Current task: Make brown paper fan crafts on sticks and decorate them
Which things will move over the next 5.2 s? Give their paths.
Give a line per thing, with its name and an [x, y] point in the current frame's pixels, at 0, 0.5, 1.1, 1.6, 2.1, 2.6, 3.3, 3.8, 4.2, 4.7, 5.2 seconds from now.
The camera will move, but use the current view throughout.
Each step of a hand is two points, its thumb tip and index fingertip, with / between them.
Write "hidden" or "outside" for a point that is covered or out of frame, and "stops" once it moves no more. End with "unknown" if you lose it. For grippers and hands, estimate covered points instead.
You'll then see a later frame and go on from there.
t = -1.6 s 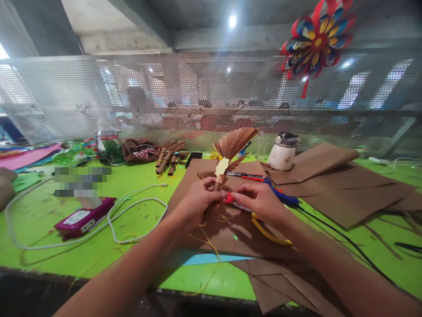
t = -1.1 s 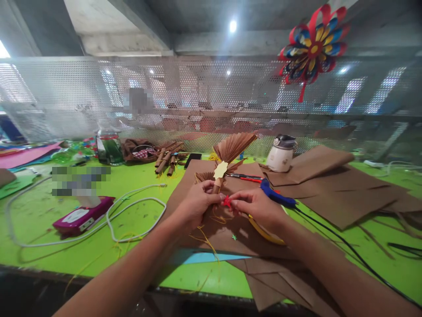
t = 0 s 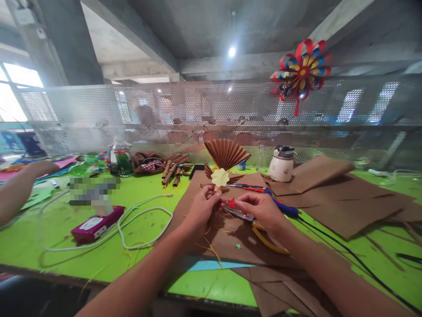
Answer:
brown paper fan with yellow flower: [221, 176] [223, 177] [208, 172] [204, 172] [201, 172] [205, 172] [209, 176] [220, 181] [223, 182] [223, 182] [218, 179]
small red star: [232, 203] [231, 201] [219, 192] [220, 195] [216, 191] [219, 192] [221, 198] [227, 205] [230, 207] [230, 207] [226, 203]
blue hot glue gun: [282, 206] [282, 206] [282, 206] [282, 206] [282, 206] [273, 198] [281, 182] [246, 194] [247, 194] [250, 194] [254, 196]
large scissors with yellow and red handles: [256, 225] [256, 225] [256, 225] [258, 224] [260, 212] [258, 226] stops
left hand: [225, 192]/[220, 190] [234, 201]/[230, 193] [223, 194]/[217, 188] [222, 194]/[218, 190] [219, 194]/[214, 189] [221, 194]/[217, 192] [224, 200]/[220, 197] [229, 208]/[227, 203] [231, 211]/[229, 205] [231, 210]/[229, 204] [228, 206]/[224, 200]
right hand: [235, 202]/[236, 207] [235, 201]/[234, 206] [263, 191]/[268, 197] [269, 233]/[255, 220] [264, 218]/[258, 205] [269, 204]/[267, 199] [278, 190]/[277, 184] [253, 204]/[249, 210] [252, 205]/[249, 208] [253, 205]/[250, 207] [256, 209]/[251, 205]

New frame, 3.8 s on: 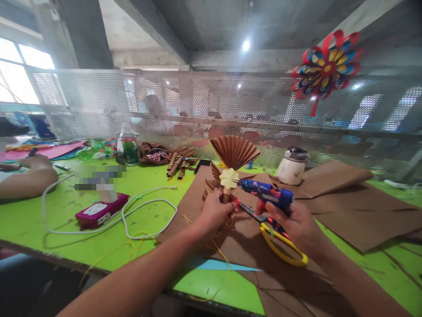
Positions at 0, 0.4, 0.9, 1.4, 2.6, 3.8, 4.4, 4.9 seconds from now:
brown paper fan with yellow flower: [229, 177] [232, 179] [232, 178] [227, 175] [245, 182] [236, 180] [235, 179] [243, 182]
small red star: [235, 203] [238, 205] [239, 206] [234, 201] [259, 222] [251, 210] [264, 199] [244, 190]
blue hot glue gun: [269, 194] [269, 194] [270, 194] [273, 197] [318, 221] stops
left hand: [237, 206]/[235, 201] [239, 209]/[237, 204] [239, 209]/[237, 203] [237, 204]/[232, 198] [258, 220]/[254, 210] [255, 211]/[245, 205] [252, 209]/[241, 203] [247, 213]/[243, 207]
right hand: [267, 205]/[260, 210] [265, 206]/[260, 208] [267, 206]/[261, 208] [269, 210]/[262, 206] [263, 220]/[257, 218] [257, 213]/[258, 217] [269, 203]/[267, 206] [250, 191]/[248, 194]

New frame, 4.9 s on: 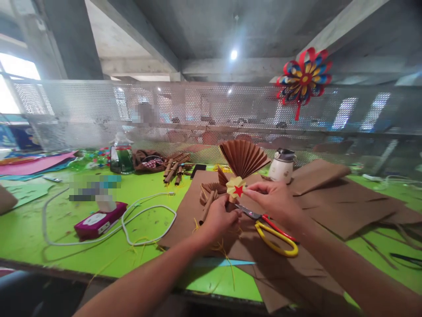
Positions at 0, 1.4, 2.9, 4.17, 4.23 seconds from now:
brown paper fan with yellow flower: [237, 183] [241, 185] [243, 188] [209, 174] [208, 173]
small red star: [239, 190] [241, 191] [244, 192] [209, 176] [208, 175]
left hand: [243, 211]/[238, 206] [240, 213]/[238, 212] [241, 216]/[240, 214] [220, 189]/[219, 194] [218, 187]/[216, 193]
right hand: [244, 190]/[242, 193] [246, 191]/[244, 194] [249, 192]/[246, 195] [237, 207]/[243, 220] [237, 207]/[243, 221]

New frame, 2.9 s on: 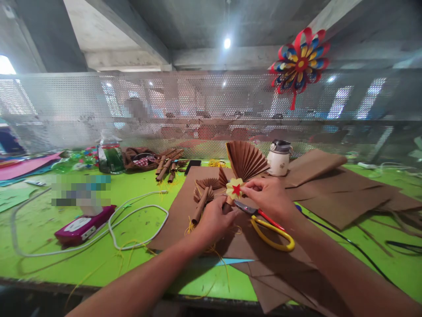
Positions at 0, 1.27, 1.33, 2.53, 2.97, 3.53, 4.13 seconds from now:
brown paper fan with yellow flower: [237, 184] [199, 171] [198, 170] [154, 152] [150, 151] [152, 162] [152, 162]
small red star: [237, 189] [200, 174] [199, 172] [153, 154] [153, 156] [152, 162] [152, 162]
left hand: [235, 213]/[234, 212] [213, 186]/[212, 192] [210, 184]/[209, 190] [156, 157]/[152, 157] [152, 148]/[154, 146] [272, 210]/[273, 218] [237, 191]/[237, 191]
right hand: [243, 188]/[240, 191] [231, 205]/[237, 218] [230, 205]/[237, 218] [227, 231]/[231, 241] [227, 230]/[231, 243] unknown

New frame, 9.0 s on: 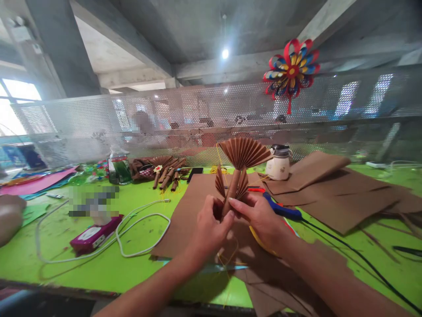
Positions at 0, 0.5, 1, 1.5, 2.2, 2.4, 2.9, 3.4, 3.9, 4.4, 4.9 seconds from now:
plain brown paper fan on stick: [235, 179] [228, 185] [233, 191] [237, 192] [239, 194] [238, 194] [234, 191] [228, 189] [228, 190] [204, 180] [210, 183]
left hand: [233, 211]/[223, 212] [236, 214]/[237, 207] [236, 219]/[237, 215] [239, 224]/[239, 213] [240, 225]/[241, 215] [240, 223]/[239, 215] [233, 215]/[234, 214] [226, 207]/[229, 210] [224, 206]/[229, 211] [210, 195]/[205, 196] [215, 200]/[214, 203]
right hand: [231, 202]/[226, 202] [232, 203]/[229, 207] [249, 188]/[247, 186] [242, 195]/[242, 194] [250, 191]/[247, 189] [254, 190]/[249, 185] [256, 183]/[252, 184] [250, 189]/[250, 202] [246, 196]/[241, 192] [264, 197]/[264, 200] [259, 187]/[257, 188]

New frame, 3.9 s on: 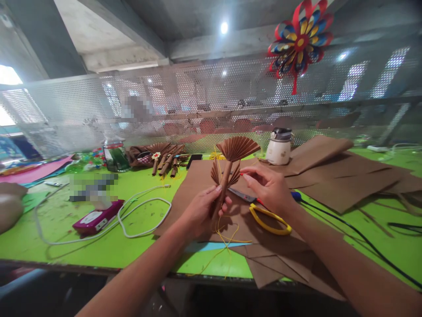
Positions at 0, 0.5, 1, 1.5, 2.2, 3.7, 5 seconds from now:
blue hot glue gun: [295, 195] [295, 195] [295, 195] [271, 189] [269, 170] [225, 188] [227, 188]
plain brown paper fan on stick: [227, 173] [201, 164] [208, 167] [205, 164] [213, 168] [217, 174] [217, 174]
left hand: [223, 188]/[228, 194] [208, 179]/[204, 179] [213, 183]/[213, 186] [213, 182]/[211, 185] [216, 186]/[219, 187] [223, 191]/[223, 197] [222, 192]/[221, 197]
right hand: [245, 177]/[240, 174] [263, 179]/[263, 183] [257, 171]/[256, 172] [276, 181]/[275, 181] [277, 178]/[269, 176] [249, 193]/[251, 204] [249, 193]/[251, 205]

